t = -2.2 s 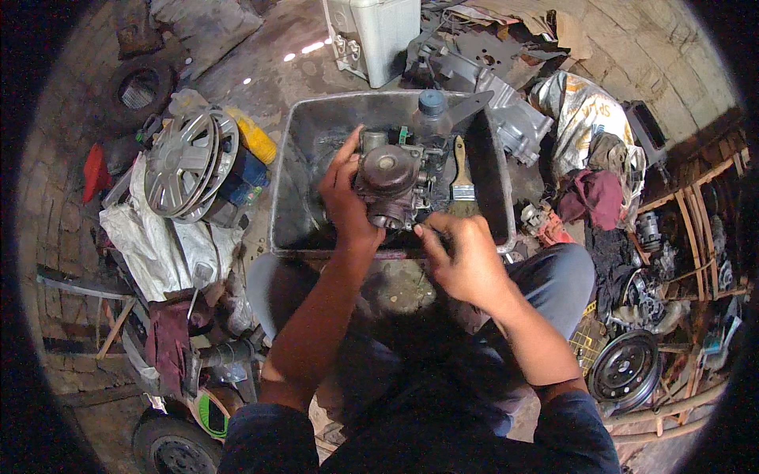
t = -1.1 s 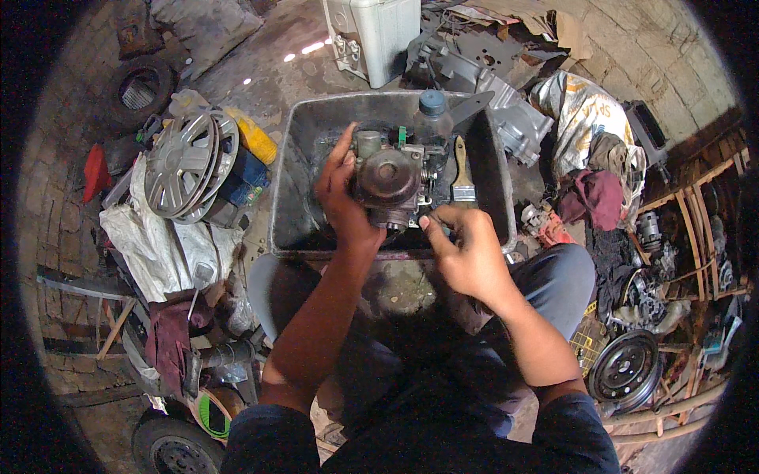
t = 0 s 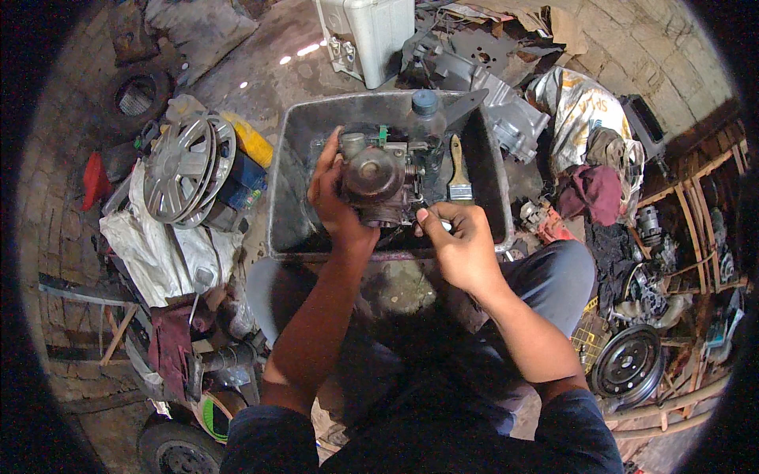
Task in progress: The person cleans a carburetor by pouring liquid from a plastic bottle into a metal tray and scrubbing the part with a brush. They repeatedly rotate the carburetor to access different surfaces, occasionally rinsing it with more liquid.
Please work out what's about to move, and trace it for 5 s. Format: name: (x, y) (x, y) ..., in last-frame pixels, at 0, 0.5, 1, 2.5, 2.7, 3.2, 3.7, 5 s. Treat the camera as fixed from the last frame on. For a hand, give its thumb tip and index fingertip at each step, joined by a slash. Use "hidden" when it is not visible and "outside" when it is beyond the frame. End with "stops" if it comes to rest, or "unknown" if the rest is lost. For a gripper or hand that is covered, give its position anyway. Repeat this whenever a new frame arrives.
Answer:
metal carburetor: (378, 180) (391, 190) (386, 185) (385, 182) (384, 183) (384, 184) (380, 183) (379, 176)
small flat metal blade: (438, 219) (416, 226) (422, 227) (422, 230) (430, 228) (431, 229) (438, 217) (437, 218)
left hand: (341, 163)/(339, 131) (356, 169)/(364, 144) (344, 162)/(351, 127) (347, 164)/(347, 133) (344, 164)/(347, 133) (343, 165)/(349, 137) (336, 161)/(347, 135) (352, 164)/(379, 146)
right hand: (420, 211)/(421, 233) (418, 224)/(426, 244) (434, 230)/(432, 239) (423, 238)/(418, 221) (422, 229)/(418, 215) (423, 233)/(420, 216) (431, 216)/(433, 208) (429, 218)/(434, 208)

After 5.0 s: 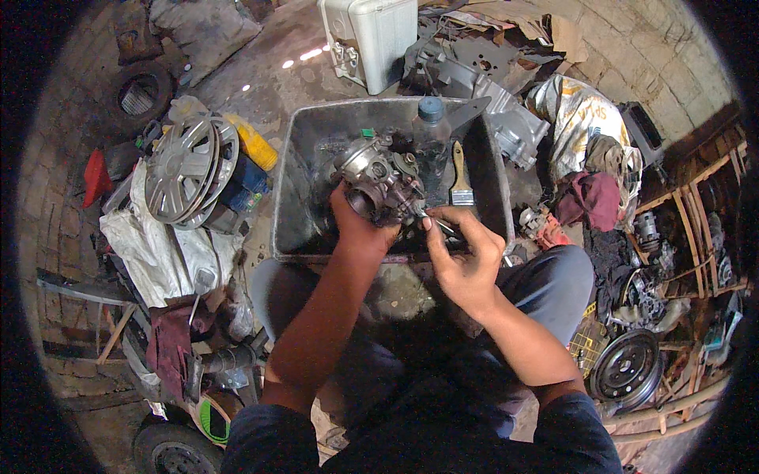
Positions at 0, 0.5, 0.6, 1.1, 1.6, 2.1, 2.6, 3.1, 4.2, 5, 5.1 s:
metal carburetor: (381, 181) (389, 178) (393, 175) (400, 176) (394, 174) (392, 175) (396, 179) stops
small flat metal blade: (439, 223) (443, 202) (445, 203) (449, 197) (440, 199) (441, 196) (438, 197) (434, 207) (441, 199) hidden hidden
left hand: (354, 169)/(382, 151) (341, 167)/(376, 153) (332, 159)/(372, 150) (346, 149)/(378, 143) (400, 197)/(352, 148) (397, 202)/(339, 147) (403, 209)/(350, 151) (407, 214)/(357, 154) (398, 213)/(350, 153) (354, 160)/(386, 149) (353, 157)/(387, 150)
right hand: (431, 223)/(435, 213) (436, 203)/(442, 195) (438, 204)/(445, 195) (445, 199)/(451, 192) (435, 202)/(440, 197) (436, 199)/(439, 195) (438, 200)/(443, 186) (435, 212)/(435, 208) (441, 203)/(448, 204) (433, 209)/(443, 215) (432, 213)/(439, 215)

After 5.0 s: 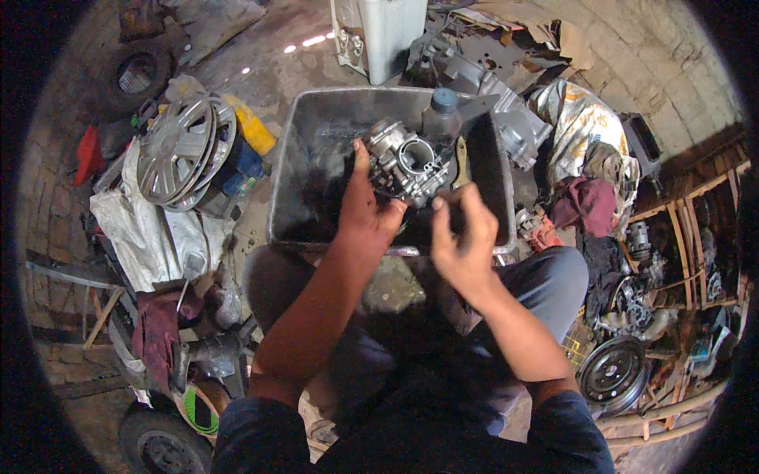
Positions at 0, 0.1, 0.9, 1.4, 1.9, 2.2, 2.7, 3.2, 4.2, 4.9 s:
metal carburetor: (406, 162) (407, 164) (411, 164) (398, 159) (399, 158) (398, 156) stops
small flat metal blade: hidden hidden (444, 203) (427, 212) (443, 203) (444, 202) (431, 208) (450, 206) stops
left hand: (363, 146)/(395, 137) (362, 143)/(396, 139) (363, 151)/(395, 152) (359, 150)/(383, 149) (396, 166)/(371, 145) (397, 176)/(358, 142) (405, 189)/(341, 141) (404, 183)/(349, 145) (399, 184)/(351, 144) (400, 181)/(341, 139)
right hand: (441, 201)/(451, 207) (440, 205)/(447, 208) (445, 207)/(452, 206) (430, 217)/(438, 216) (442, 202)/(451, 205) (441, 199)/(450, 202) (428, 210)/(434, 213) (443, 197)/(451, 201) (439, 197)/(448, 201) (435, 199)/(441, 201)

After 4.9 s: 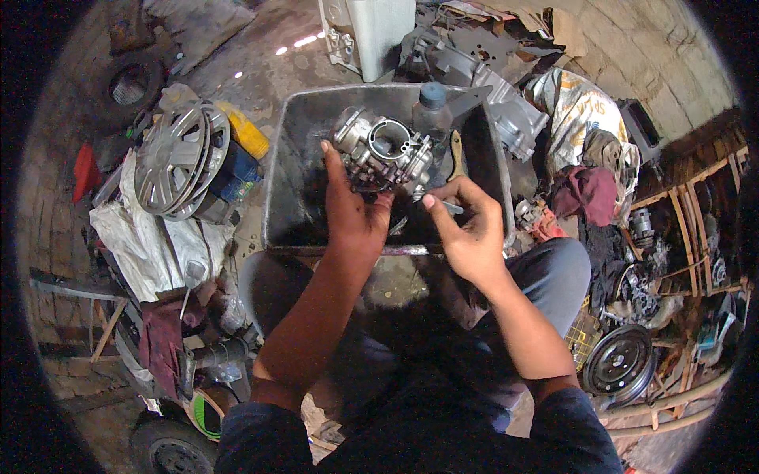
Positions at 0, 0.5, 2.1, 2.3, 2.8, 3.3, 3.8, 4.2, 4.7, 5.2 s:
metal carburetor: (383, 152) (395, 157) (419, 160) stops
small flat metal blade: (444, 205) (468, 190) (439, 212) (439, 207) (432, 215) (431, 211) (436, 210) (446, 216) (437, 216) (449, 205)
left hand: (391, 180)/(330, 141) (393, 188)/(347, 136) (361, 150)/(391, 134) (361, 153)/(390, 138) (359, 155)/(395, 138) (358, 157)/(391, 142) (365, 157)/(392, 141) (361, 158)/(395, 142) (355, 156)/(387, 141) (359, 160)/(405, 147)
right hand: (427, 197)/(433, 199) (464, 187)/(460, 178) (443, 221)/(449, 213) (446, 217)/(452, 210) (437, 219)/(437, 213) (437, 218)/(439, 213) (441, 216)/(440, 207) (444, 226)/(446, 204) (438, 224)/(438, 217) (444, 200)/(439, 200)

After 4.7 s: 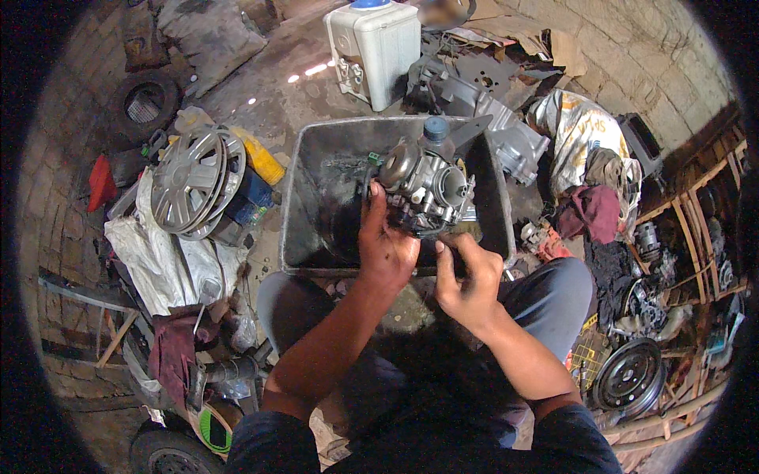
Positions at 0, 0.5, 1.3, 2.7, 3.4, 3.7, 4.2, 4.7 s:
metal carburetor: (427, 186) (429, 186) (426, 186) (432, 189) (423, 200) (427, 201) (434, 207) (439, 219)
small flat metal blade: (442, 241) (453, 230) (446, 229) (462, 240) (478, 214) (475, 217) (470, 219) (457, 225)
left hand: (366, 185)/(396, 171) (370, 189)/(412, 176) (421, 226)/(387, 177) (409, 207)/(400, 172) (406, 240)/(394, 188) (393, 190)/(396, 189) (402, 225)/(389, 193) (398, 200)/(414, 197)
right hand: (443, 248)/(443, 241) (448, 226)/(444, 226) (445, 233)/(448, 234) (449, 232)/(447, 236) (487, 217)/(483, 213) (483, 220)/(482, 214) (479, 223)/(478, 217) (463, 235)/(466, 224)

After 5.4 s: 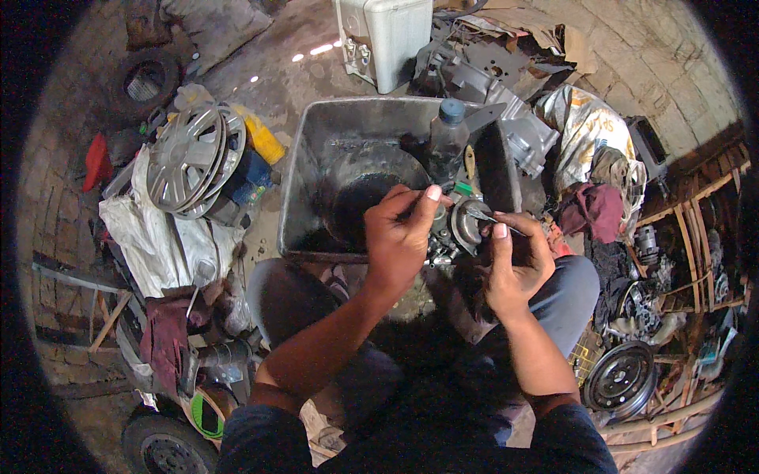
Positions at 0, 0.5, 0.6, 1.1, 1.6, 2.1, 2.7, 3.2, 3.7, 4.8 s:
metal carburetor: (457, 228) (464, 230) (466, 228) (465, 225) (460, 221) (445, 220) (432, 224) (434, 221) (432, 218) (425, 216)
small flat metal blade: (484, 218) (468, 248) (461, 249) (459, 250) (483, 234) (469, 209) (464, 203) (483, 201) (454, 249) (454, 265)
left hand: (437, 192)/(441, 198) (459, 209)/(449, 201) (460, 209)/(450, 201) (453, 202)/(436, 203) (450, 203)/(432, 206) (442, 212)/(420, 208) (402, 180)/(398, 187) (426, 180)/(410, 197) (416, 175)/(409, 194) (407, 177)/(402, 195)
right hand: (497, 224)/(499, 219) (484, 258)/(481, 249) (479, 260)/(477, 254) (463, 259)/(462, 251) (489, 241)/(488, 226) (474, 219)/(478, 193) (472, 215)/(470, 191) (487, 210)/(485, 189) (454, 258)/(460, 250) (442, 258)/(449, 251)

